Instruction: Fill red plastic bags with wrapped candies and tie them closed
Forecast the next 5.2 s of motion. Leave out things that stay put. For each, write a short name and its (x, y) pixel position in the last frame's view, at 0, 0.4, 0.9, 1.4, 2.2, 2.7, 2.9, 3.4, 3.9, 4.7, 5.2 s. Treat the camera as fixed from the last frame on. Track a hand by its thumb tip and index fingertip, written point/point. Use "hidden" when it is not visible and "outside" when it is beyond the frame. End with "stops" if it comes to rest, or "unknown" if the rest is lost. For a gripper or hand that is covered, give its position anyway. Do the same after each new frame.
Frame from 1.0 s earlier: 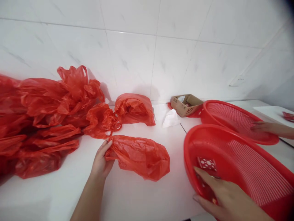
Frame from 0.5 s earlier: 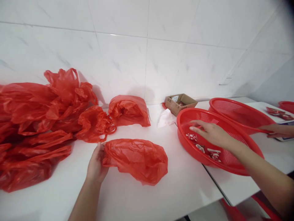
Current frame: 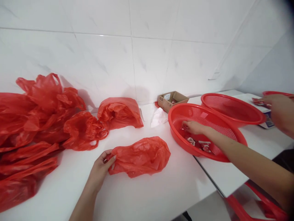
red plastic bag: (140, 157) (147, 163) (151, 171) (152, 171) (153, 171) (159, 200) (152, 196) (147, 192) (146, 192) (145, 191) (143, 192)
red polka-dot candy packet: (185, 128) (173, 120) (145, 146) (145, 147) (148, 149) (135, 161) (130, 153) (130, 156) (135, 152) (135, 157) (135, 158)
left hand: (119, 155)/(116, 153) (123, 156)/(123, 148) (124, 157)/(124, 146) (124, 157)/(124, 146) (125, 156)/(123, 147) (127, 159)/(131, 166) (124, 157)/(122, 163) (125, 158)/(126, 164) (125, 159)/(128, 162) (124, 160)/(125, 172) (121, 159)/(126, 171)
right hand: (184, 128)/(184, 127) (173, 116)/(168, 115) (145, 151)/(139, 147) (146, 153)/(139, 149) (145, 150)/(140, 152) (141, 156)/(128, 152) (139, 149)/(130, 141) (132, 146)/(136, 157) (136, 146)/(144, 156) (140, 148)/(148, 159) (140, 149)/(147, 161)

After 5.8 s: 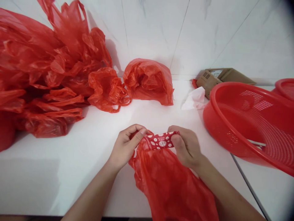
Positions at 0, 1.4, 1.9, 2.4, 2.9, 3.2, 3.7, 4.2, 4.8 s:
red plastic bag: (174, 185) (170, 151) (166, 153) (168, 152) (169, 153) (169, 153) (170, 147) (169, 147) (174, 151)
red polka-dot candy packet: (161, 141) (168, 151) stops
maroon candy packet with white print: hidden (253, 104) (175, 134) (181, 136) (176, 134) (174, 137) (168, 133) hidden hidden
small red candy with gold lettering: hidden (246, 107) (167, 142) (169, 146) (163, 156) (163, 156) (163, 156) (176, 140) (158, 139)
left hand: (147, 129)/(147, 136) (140, 129)/(139, 122) (138, 129)/(141, 118) (140, 128)/(142, 119) (140, 129)/(141, 119) (140, 129)/(141, 119) (143, 131)/(145, 121) (142, 131)/(144, 121) (153, 138)/(152, 142)
right hand: (177, 134)/(179, 149) (231, 124)/(224, 119) (169, 143)/(165, 136) (173, 147)/(169, 136) (176, 146)/(166, 133) (174, 149)/(167, 144) (163, 155)/(161, 149) (172, 145)/(167, 136) (165, 138)/(156, 131)

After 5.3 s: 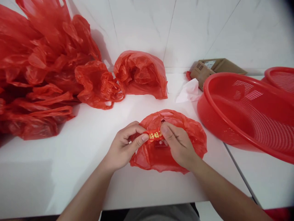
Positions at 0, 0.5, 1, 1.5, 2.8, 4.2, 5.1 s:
small red candy with gold lettering: (155, 135) (169, 123) (151, 150) stops
small dark brown candy packet: hidden hidden hidden hidden (222, 108) (168, 141) (166, 135)
left hand: (147, 134)/(147, 140) (141, 127)/(140, 137) (135, 123)/(137, 130) (127, 118)/(137, 127) (131, 119)/(139, 127) (131, 119)/(139, 126) (125, 117)/(133, 124)
right hand: (161, 127)/(167, 142) (172, 120)/(177, 135) (232, 107)/(227, 106) unknown

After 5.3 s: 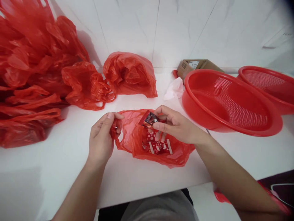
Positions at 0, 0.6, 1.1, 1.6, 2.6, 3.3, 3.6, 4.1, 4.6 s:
red plastic bag: (155, 139) (151, 136) (148, 135) (147, 137) (149, 135) (153, 137) (152, 137) (149, 140) (155, 156)
red perforated plastic basket: (231, 103) (231, 103) (231, 103) (231, 103) (231, 103) (246, 104) (255, 113) stops
small dark brown candy packet: (150, 119) (149, 127) (149, 125) (154, 120) (153, 130) (148, 136) (148, 136) (148, 136) hidden
left hand: (113, 113)/(122, 120) (111, 113)/(119, 119) (109, 112)/(118, 119) (109, 113)/(118, 119) (110, 112)/(120, 119) (129, 118)/(123, 108) (115, 132)/(117, 130) (105, 145)/(108, 143) unknown
right hand: (154, 125)/(153, 121) (152, 123)/(150, 127) (152, 123)/(154, 124) (153, 123)/(149, 121) (156, 131)/(149, 122) (200, 142)/(196, 130) (213, 136)/(210, 123) (185, 136)/(176, 135) (237, 93)/(226, 99)

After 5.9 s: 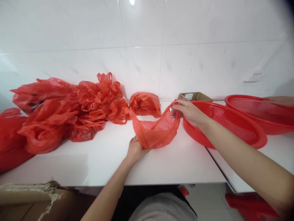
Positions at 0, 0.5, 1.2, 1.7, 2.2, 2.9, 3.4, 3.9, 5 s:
red plastic bag: (155, 131) (156, 127) (153, 124) (147, 129) (146, 131) (149, 129) (149, 133) (144, 131) (148, 129)
right hand: (172, 107)/(173, 109) (178, 102)/(180, 107) (167, 93)/(171, 96) (152, 105)/(142, 104) (154, 108)/(148, 106) (160, 103)/(165, 104) (163, 103)/(164, 104) (157, 114)/(159, 113) (159, 124)/(155, 122)

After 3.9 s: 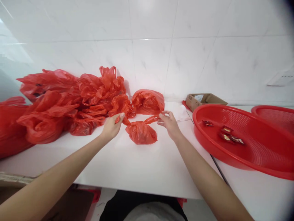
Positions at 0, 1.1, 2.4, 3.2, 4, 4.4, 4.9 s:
red plastic bag: (142, 133) (148, 129) (141, 131) (101, 138) (78, 126) (80, 130) (81, 124)
left hand: (124, 114)/(125, 122) (140, 124)/(136, 124) (122, 125)/(119, 124) (104, 133)/(106, 132) (70, 130)/(87, 112) (86, 125)/(88, 120) (112, 133)/(120, 125)
right hand: (159, 114)/(162, 113) (161, 125)/(157, 122) (163, 123)/(164, 125) (164, 123)/(164, 124) (163, 125)/(163, 125) (162, 124)/(162, 125) (132, 120)/(129, 117)

